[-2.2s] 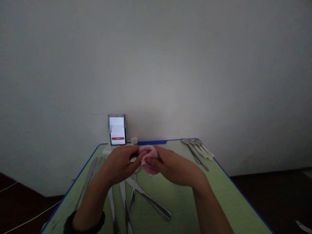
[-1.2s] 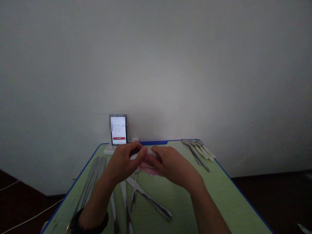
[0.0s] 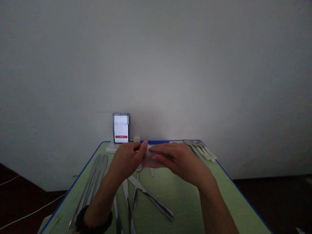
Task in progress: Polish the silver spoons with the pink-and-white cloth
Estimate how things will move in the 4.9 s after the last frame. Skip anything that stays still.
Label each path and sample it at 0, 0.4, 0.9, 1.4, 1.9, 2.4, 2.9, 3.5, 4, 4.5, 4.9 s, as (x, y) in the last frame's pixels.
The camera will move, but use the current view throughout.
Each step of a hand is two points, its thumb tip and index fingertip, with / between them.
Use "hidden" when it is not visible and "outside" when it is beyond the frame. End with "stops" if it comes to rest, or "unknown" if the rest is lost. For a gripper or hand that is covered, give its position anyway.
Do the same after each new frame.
pink-and-white cloth: (151, 160) (155, 169) (153, 165) (154, 169) (154, 169) (165, 177) (160, 169) (159, 174) (160, 175) (170, 174) (177, 177)
silver spoon: (144, 156) (144, 156) (144, 156) (144, 156) (148, 158) (151, 160) (146, 156) (146, 157) (147, 158) (152, 157) (153, 159)
left hand: (148, 141)/(142, 158) (153, 147)/(149, 157) (149, 143)/(142, 159) (153, 147)/(149, 159) (151, 146)/(148, 158) (158, 154)/(154, 161) (155, 148)/(151, 157) (150, 144)/(149, 158) (155, 151)/(150, 162) (142, 149)/(141, 155) (142, 150)/(139, 157)
right hand: (153, 156)/(147, 149) (150, 158)/(148, 157) (155, 155)/(148, 152) (152, 157)/(151, 157) (153, 158)/(150, 157) (155, 166)/(158, 169) (153, 156)/(150, 156) (154, 156)/(159, 166) (154, 159)/(155, 166) (161, 159)/(166, 167) (167, 164)/(169, 170)

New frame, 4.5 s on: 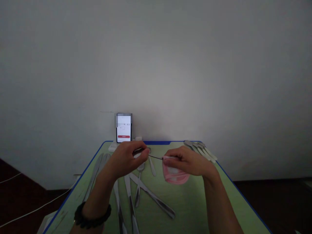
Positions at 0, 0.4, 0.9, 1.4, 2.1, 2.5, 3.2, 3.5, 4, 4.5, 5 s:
pink-and-white cloth: (175, 173) (182, 176) (175, 179) (185, 174) (192, 162) (153, 197) stops
silver spoon: (156, 157) (157, 159) (159, 164) (160, 159) (128, 144) (148, 150) (190, 142) (199, 144) (202, 148) (201, 148) hidden
left hand: (147, 149)/(145, 154) (147, 150)/(144, 156) (156, 158)/(147, 168) (150, 153)/(142, 162) (123, 140)/(121, 147) (139, 144)/(135, 151) (152, 157)/(151, 154) (159, 162)/(157, 166) (161, 168)/(159, 171) (158, 169)/(157, 171) (158, 169)/(156, 172)
right hand: (165, 159)/(170, 167) (171, 164)/(172, 170) (163, 167)/(167, 173) (173, 162)/(174, 168) (181, 151)/(182, 162) (162, 156)/(159, 150) (195, 144)/(193, 148) (203, 148)/(202, 149) (204, 153)/(202, 154) (200, 154)/(200, 154) (199, 155)/(199, 153)

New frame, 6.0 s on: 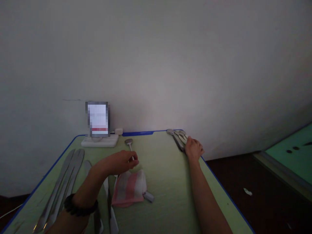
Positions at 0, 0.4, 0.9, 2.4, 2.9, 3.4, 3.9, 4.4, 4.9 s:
pink-and-white cloth: (129, 188) (129, 188) (129, 188) (133, 154) (155, 115) (138, 116) (133, 120) (125, 133) (140, 113)
silver spoon: (117, 177) (117, 177) (117, 177) (112, 154) (108, 129) (107, 132) (105, 134) (106, 139) (120, 127)
left hand: (138, 160)/(136, 163) (136, 159)/(135, 162) (120, 154)/(122, 154) (121, 144)/(123, 151) (118, 134)/(123, 134) (116, 136)/(119, 138) (118, 137)/(117, 142) (119, 140)/(120, 145) (121, 135)/(123, 144)
right hand: (190, 138)/(190, 138) (186, 137)/(188, 135) (135, 168)/(136, 161) (147, 151)/(141, 151) (163, 114)/(161, 112) (144, 120)/(143, 119) (143, 113)/(132, 118) (126, 137)/(125, 133) (144, 111)/(137, 112)

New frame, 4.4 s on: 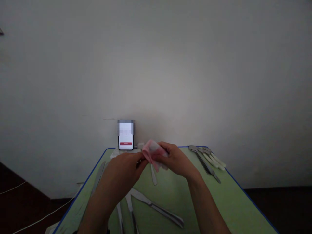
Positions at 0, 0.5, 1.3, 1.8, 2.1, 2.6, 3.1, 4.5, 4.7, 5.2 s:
pink-and-white cloth: (154, 153) (168, 135) (166, 136) (165, 139) (166, 138) (178, 134) (169, 137) (175, 138) (176, 137) (182, 136)
silver spoon: (141, 161) (154, 151) (150, 151) (154, 151) (155, 148) (156, 148) (156, 146) (159, 150) (160, 148) (163, 145)
left hand: (147, 159)/(146, 163) (150, 155)/(150, 163) (148, 153)/(149, 162) (151, 150)/(149, 166) (151, 148)/(146, 162) (149, 152)/(147, 161) (149, 149)/(147, 158) (151, 155)/(148, 155) (151, 157)/(149, 154) (148, 157)/(146, 149)
right hand: (153, 157)/(151, 152) (170, 132)/(162, 132) (170, 134)/(163, 134) (173, 130)/(164, 134) (175, 129)/(167, 132) (187, 126)/(176, 126) (180, 127)/(170, 129) (169, 147)/(168, 143) (172, 142)/(170, 138) (178, 135)/(177, 133)

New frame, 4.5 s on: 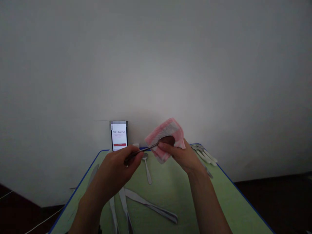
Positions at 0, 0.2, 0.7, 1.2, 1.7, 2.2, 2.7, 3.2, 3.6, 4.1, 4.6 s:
pink-and-white cloth: (166, 136) (167, 135) (173, 134) (171, 134) (166, 137) (158, 142) (155, 143) (154, 151) (152, 152) (153, 150) (155, 147)
silver spoon: (150, 148) (151, 146) (154, 143) (152, 143) (150, 147) (148, 152) (140, 146) (144, 153) (145, 152) stops
left hand: (143, 154)/(140, 154) (143, 156)/(142, 153) (140, 156)/(138, 148) (137, 153)/(134, 146) (135, 152)/(134, 149) (143, 155)/(138, 164) (137, 151)/(136, 155) (140, 156)/(138, 162) (142, 157)/(137, 168) (140, 157)/(137, 167) (142, 156)/(140, 167)
right hand: (160, 145)/(160, 141) (163, 140)/(161, 137) (169, 133)/(168, 131) (168, 134)/(168, 134) (162, 141)/(161, 140) (158, 141)/(156, 142) (158, 142)/(154, 137) (157, 151)/(156, 138) (153, 150)/(150, 142) (153, 147)/(150, 142) (161, 137)/(157, 139)

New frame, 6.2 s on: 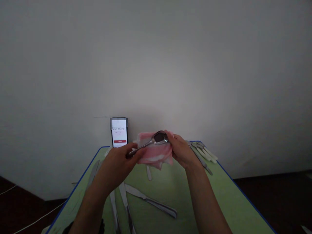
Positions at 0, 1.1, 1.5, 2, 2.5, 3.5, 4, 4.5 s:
pink-and-white cloth: (155, 149) (155, 144) (152, 143) (158, 139) (155, 141) (171, 134) (167, 133) (165, 133)
silver spoon: (147, 144) (142, 147) (143, 146) (149, 147) (145, 148) (155, 143) stops
left hand: (144, 149)/(140, 151) (139, 150)/(133, 164) (138, 152)/(135, 162) (146, 154)/(143, 165) (143, 155)/(140, 167) (137, 157)/(139, 159) (136, 161)/(144, 149) (134, 163)/(147, 156)
right hand: (165, 130)/(156, 137) (163, 135)/(153, 132) (152, 137)/(148, 134) (162, 128)/(156, 129) (157, 136)/(152, 132) (173, 123)/(168, 120) (172, 122)/(167, 119) (170, 124)/(165, 120)

